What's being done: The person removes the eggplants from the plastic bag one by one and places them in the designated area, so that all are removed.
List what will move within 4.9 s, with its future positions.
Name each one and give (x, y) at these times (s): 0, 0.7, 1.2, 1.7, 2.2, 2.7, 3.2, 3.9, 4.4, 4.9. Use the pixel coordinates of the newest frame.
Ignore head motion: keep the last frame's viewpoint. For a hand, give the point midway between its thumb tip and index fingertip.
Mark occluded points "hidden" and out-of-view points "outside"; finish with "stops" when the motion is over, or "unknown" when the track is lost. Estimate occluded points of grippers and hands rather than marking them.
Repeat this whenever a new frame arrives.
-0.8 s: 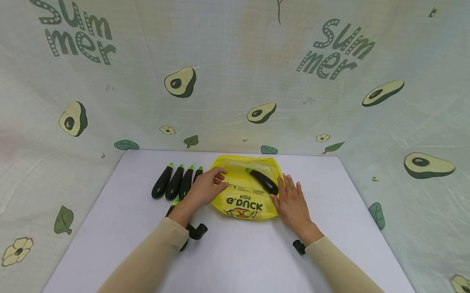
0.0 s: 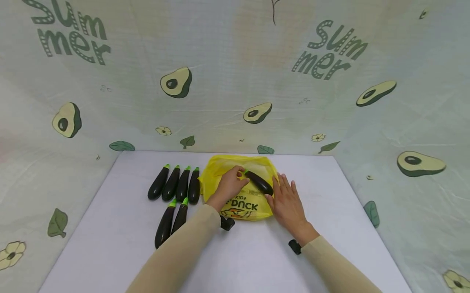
dark purple eggplant with green stem: (259, 182) (254, 189) (256, 188) (253, 188) (252, 185) (252, 184) (251, 181) (249, 180) (248, 178) (242, 180)

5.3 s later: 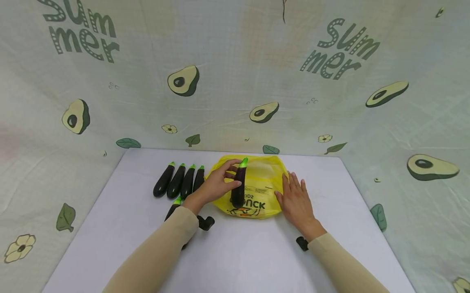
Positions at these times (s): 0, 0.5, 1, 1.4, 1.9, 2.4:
dark purple eggplant with green stem: (239, 184) (224, 189) (197, 191) (171, 198) (152, 214) hidden
left hand: (243, 173) (227, 176) (196, 179) (171, 185) (156, 202) unknown

